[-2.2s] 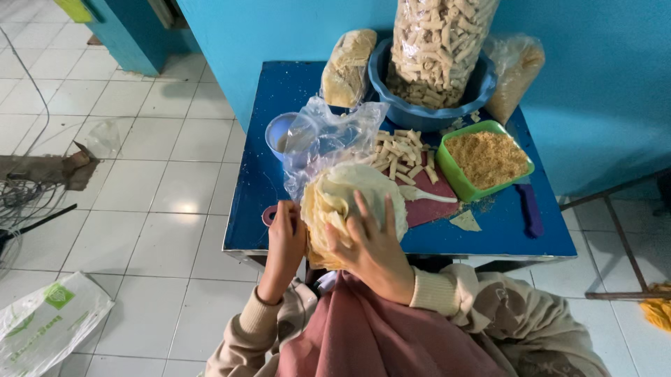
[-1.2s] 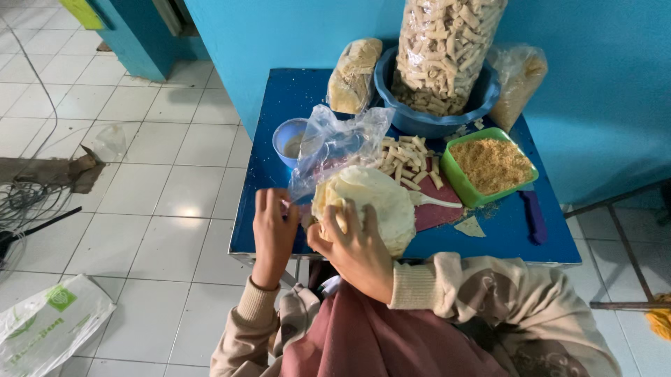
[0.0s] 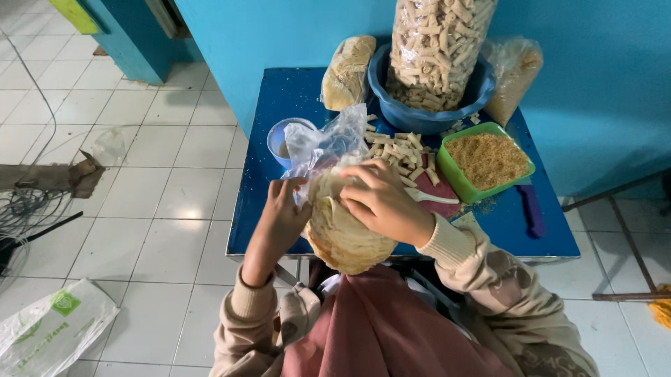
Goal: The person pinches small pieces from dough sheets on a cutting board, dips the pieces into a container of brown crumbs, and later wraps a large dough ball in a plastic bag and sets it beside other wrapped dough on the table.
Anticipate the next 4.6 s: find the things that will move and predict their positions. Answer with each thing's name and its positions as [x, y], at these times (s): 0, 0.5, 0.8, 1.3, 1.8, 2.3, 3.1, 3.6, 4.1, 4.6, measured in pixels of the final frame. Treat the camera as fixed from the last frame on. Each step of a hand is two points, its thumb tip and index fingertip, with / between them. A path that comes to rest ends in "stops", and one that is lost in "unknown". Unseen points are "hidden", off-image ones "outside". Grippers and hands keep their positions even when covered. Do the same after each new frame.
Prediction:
stack of round dough sheets: [351, 222] [352, 220] [351, 221] [346, 223] [349, 220] [352, 218] [355, 222] [374, 124] [361, 110] [338, 199]
clear plastic bag: [326, 150] [331, 140] [323, 144] [323, 152] [327, 164] [333, 170] [352, 183] [374, 122] [368, 70] [362, 157]
left hand: [307, 202]/[304, 177] [330, 172]/[329, 163] [341, 154]/[339, 149] [358, 190]/[368, 173] [334, 231]/[346, 217] [332, 238]/[344, 216] [303, 229]/[299, 221] [308, 130]/[312, 127] outside [339, 47]/[357, 52]
right hand: [347, 206]/[345, 197] [341, 220]/[332, 195] [335, 223]/[329, 199] [343, 212]/[345, 194] [371, 198]/[373, 186] [391, 186]/[387, 177] [396, 229]/[406, 209] [434, 90]/[429, 90] outside [366, 183]/[386, 111]

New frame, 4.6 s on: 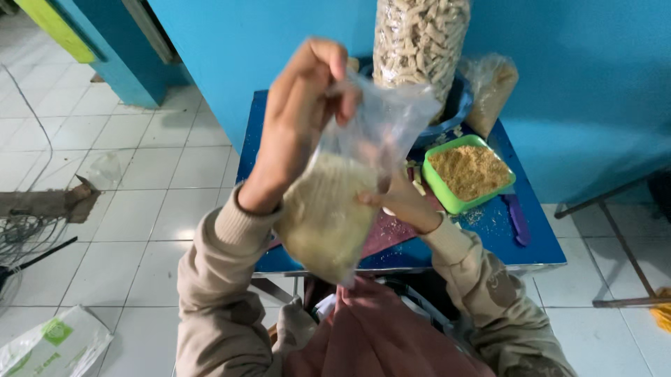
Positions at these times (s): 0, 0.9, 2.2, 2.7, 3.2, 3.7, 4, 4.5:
stack of round dough sheets: [327, 215] [351, 238] [331, 208] [345, 193] [390, 187] [288, 164] [252, 91] [302, 116]
clear plastic bag: [348, 173] [358, 212] [334, 210] [345, 195] [397, 190] [294, 164] [252, 93] [301, 112]
oblong bag of folded dough sheets: [334, 91] [334, 91] [334, 91] [334, 91] [334, 91] [334, 91] [334, 91] [348, 113]
left hand: [319, 70]/[336, 75] [367, 169]/[364, 127] [295, 221]/[323, 206] [333, 274]/[329, 221] [343, 221]/[362, 192] [254, 186]/[271, 161] [200, 86]/[234, 80] [279, 101]/[280, 93]
right hand: [355, 197]/[372, 128] [371, 181]/[366, 168] [369, 221]/[363, 205] [345, 268]/[377, 184] [426, 226]/[403, 201] [362, 208]/[365, 159] [377, 143]/[369, 128] [349, 73]/[360, 68]

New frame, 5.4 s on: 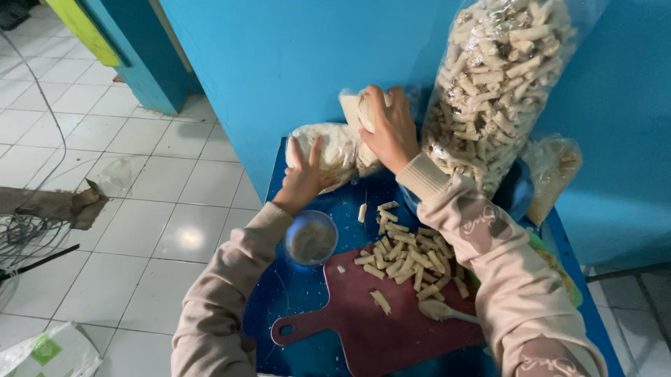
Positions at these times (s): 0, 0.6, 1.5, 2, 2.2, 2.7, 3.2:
stack of round dough sheets: [323, 155] [315, 167] [314, 151] stops
clear plastic bag: [323, 155] [315, 167] [314, 151] stops
oblong bag of folded dough sheets: [369, 128] [353, 129] [370, 126] [369, 131] [367, 130] [368, 133] [366, 137]
left hand: [337, 183]/[318, 139] [319, 124]/[341, 113] [345, 84]/[352, 76] [361, 131]/[364, 123] [345, 151]/[336, 147] [396, 158]/[389, 159] [400, 190]/[396, 183]
right hand: [362, 131]/[369, 91] [352, 146]/[366, 102] [364, 164]/[350, 155] [351, 156]/[339, 139] [377, 161]/[355, 149] [540, 70]/[549, 70] [520, 86]/[547, 53]

